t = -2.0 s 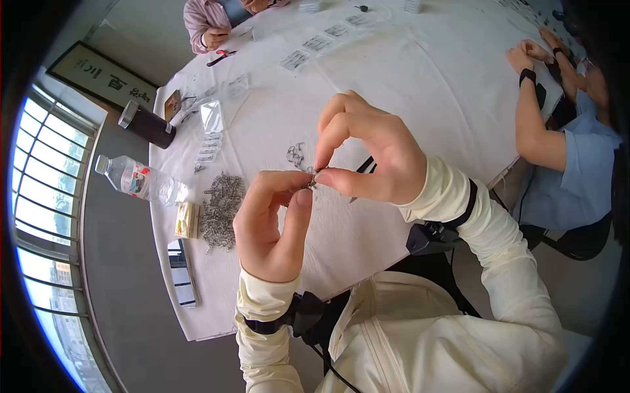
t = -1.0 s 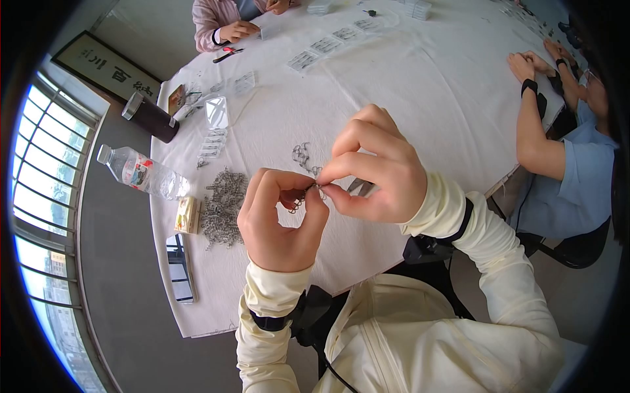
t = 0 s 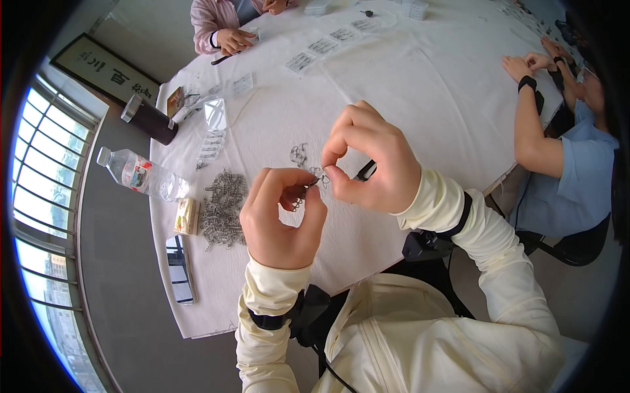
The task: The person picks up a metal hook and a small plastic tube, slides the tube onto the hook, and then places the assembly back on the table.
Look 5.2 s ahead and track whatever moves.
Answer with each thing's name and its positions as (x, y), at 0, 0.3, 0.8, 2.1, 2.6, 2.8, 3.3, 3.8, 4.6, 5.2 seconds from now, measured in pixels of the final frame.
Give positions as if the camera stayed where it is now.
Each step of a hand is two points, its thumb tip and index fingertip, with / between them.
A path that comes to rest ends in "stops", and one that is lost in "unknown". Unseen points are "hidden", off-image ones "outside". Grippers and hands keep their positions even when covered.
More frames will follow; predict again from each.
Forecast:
bunch of small metal hooks: (303, 194) (312, 184) (319, 183) (311, 181) (313, 176) (310, 183) (291, 182) (290, 182) (288, 184) (293, 179)
left hand: (306, 190)/(304, 181) (311, 190)/(312, 178) (314, 194)/(315, 180) (301, 176)/(305, 178) (312, 180)/(312, 180) (298, 178)/(301, 178) (271, 172)/(277, 170) (270, 172)/(275, 171) (269, 168)/(280, 167) (274, 168)/(283, 169)
right hand: (340, 169)/(338, 165) (336, 175)/(335, 169) (335, 175)/(334, 169) (324, 177)/(325, 174) (321, 168)/(321, 170) (318, 176)/(320, 177) (306, 198)/(305, 181) (309, 180)/(312, 170) (316, 185)/(314, 179) (324, 174)/(321, 173)

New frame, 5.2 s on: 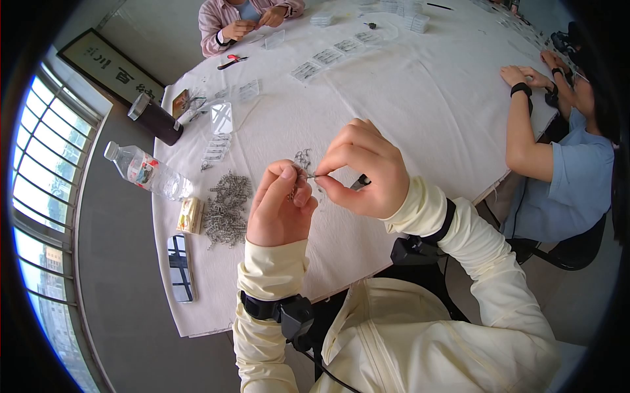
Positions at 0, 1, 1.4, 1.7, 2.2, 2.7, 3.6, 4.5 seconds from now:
bunch of small metal hooks: (300, 179) (316, 167) (315, 170) (313, 173) (313, 179) (318, 175) (321, 174) (314, 179)
left hand: (283, 168)/(291, 170) (311, 172)/(308, 174) (306, 175)/(307, 178) (307, 181)/(305, 180) (306, 181)/(306, 176) (310, 181)/(308, 175) (311, 181)/(311, 175) (302, 179)/(309, 175)
right hand: (329, 176)/(327, 174) (325, 164)/(329, 164) (328, 171)/(336, 170) (331, 175)/(335, 174) (335, 181)/(337, 180) (333, 184)/(340, 178) (330, 179)/(338, 170) (328, 184)/(325, 174)

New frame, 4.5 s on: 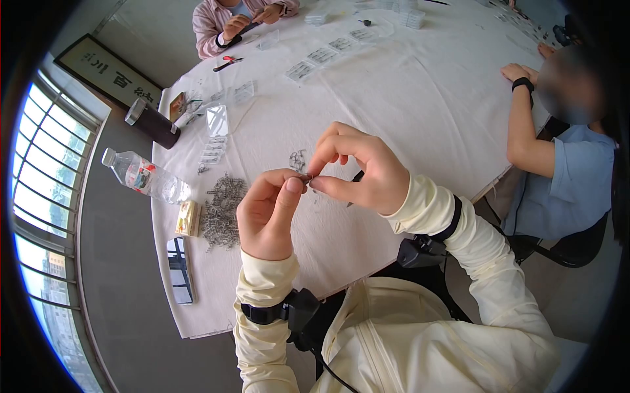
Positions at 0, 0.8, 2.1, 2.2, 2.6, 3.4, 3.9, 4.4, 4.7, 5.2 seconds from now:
bunch of small metal hooks: (306, 182) (311, 178) (303, 177) (302, 177) (303, 177) (304, 177) (305, 174) (293, 175) (269, 171) (274, 170)
single metal hook: hidden hidden (319, 157) (319, 157) (314, 192) (314, 192) (314, 192) (314, 192) (314, 192) (312, 185)
left hand: (293, 182)/(300, 177) (300, 183)/(307, 173) (300, 182)/(297, 172) (298, 183)/(296, 172) (299, 185)/(295, 173) (302, 183)/(298, 173) (298, 182)/(300, 168) (291, 184)/(290, 171) (270, 177)/(270, 166) (275, 178)/(276, 167)
right hand: (320, 186)/(316, 176) (327, 173)/(325, 167) (337, 151)/(338, 145) (337, 148)/(338, 144) (329, 166)/(322, 154) (321, 179)/(317, 175) (320, 168)/(311, 162) (305, 170)/(300, 164) (323, 180)/(310, 182) (313, 191)/(306, 188)

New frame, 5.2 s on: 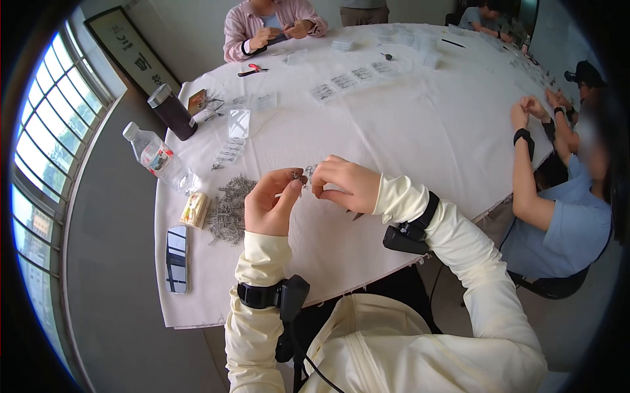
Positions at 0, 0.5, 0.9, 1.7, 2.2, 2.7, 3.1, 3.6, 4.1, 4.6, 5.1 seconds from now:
bunch of small metal hooks: (297, 176) (309, 178) (314, 180) (316, 184) (318, 185) stops
left hand: (297, 183)/(299, 173) (307, 185)/(305, 177) (314, 188)/(310, 180) (312, 190)/(310, 184) (311, 189)/(311, 181) (315, 189)/(317, 180) (315, 190)/(318, 181) (318, 192)/(315, 187) (317, 190)/(317, 186) (314, 191)/(314, 189) (318, 193)/(317, 193)
right hand: (325, 201)/(319, 198) (328, 172)/(333, 159) (325, 179)/(337, 163) (324, 185)/(315, 174) (325, 181)/(323, 180) (323, 176)/(318, 176) (323, 175)/(321, 175) (322, 179)/(319, 178) (322, 181)/(321, 178) (331, 183)/(327, 178) (328, 186)/(331, 181)

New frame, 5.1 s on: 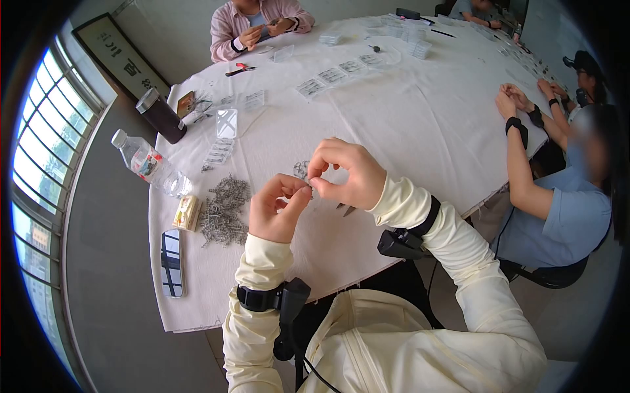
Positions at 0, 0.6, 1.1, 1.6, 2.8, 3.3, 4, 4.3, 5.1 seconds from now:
bunch of small metal hooks: (308, 187) (310, 191) (310, 192) (313, 194) (314, 197) (315, 198) (311, 193) stops
left hand: (305, 191)/(305, 190) (305, 192)/(309, 194) (308, 194)/(310, 196) (309, 194)/(311, 195) (311, 198)/(311, 200) (311, 198)/(312, 202) (309, 196)/(311, 198) stops

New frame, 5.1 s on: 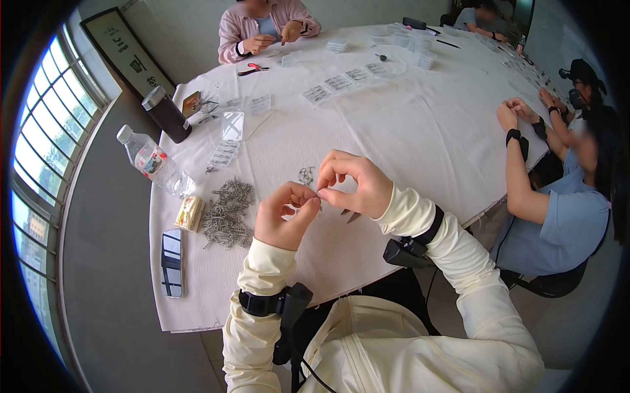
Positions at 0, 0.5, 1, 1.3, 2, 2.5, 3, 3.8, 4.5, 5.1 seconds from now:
bunch of small metal hooks: (318, 197) (317, 194) (314, 194) (316, 195) (299, 185) (299, 185) (302, 182) (309, 187) (311, 185) (313, 182)
small clear plastic tube: hidden hidden hidden hidden (311, 197) (314, 188) (315, 181) (313, 186) (313, 183) (315, 180)
left hand: (315, 201)/(313, 202) (313, 196)/(312, 196) (311, 198)/(311, 195) (313, 195)/(314, 191) (292, 185)/(296, 186) (294, 184)/(298, 185) (295, 183)/(298, 181) (302, 185)/(306, 188) (308, 189)/(308, 188) (309, 190)/(306, 184)
right hand: (323, 197)/(324, 189) (325, 194)/(325, 189) (321, 195)/(325, 187) (321, 195)/(323, 186) (321, 198)/(312, 196) (320, 192)/(314, 194) (321, 182)/(319, 180) (321, 187)/(320, 187) (321, 186)/(324, 182) (324, 184)/(327, 181)

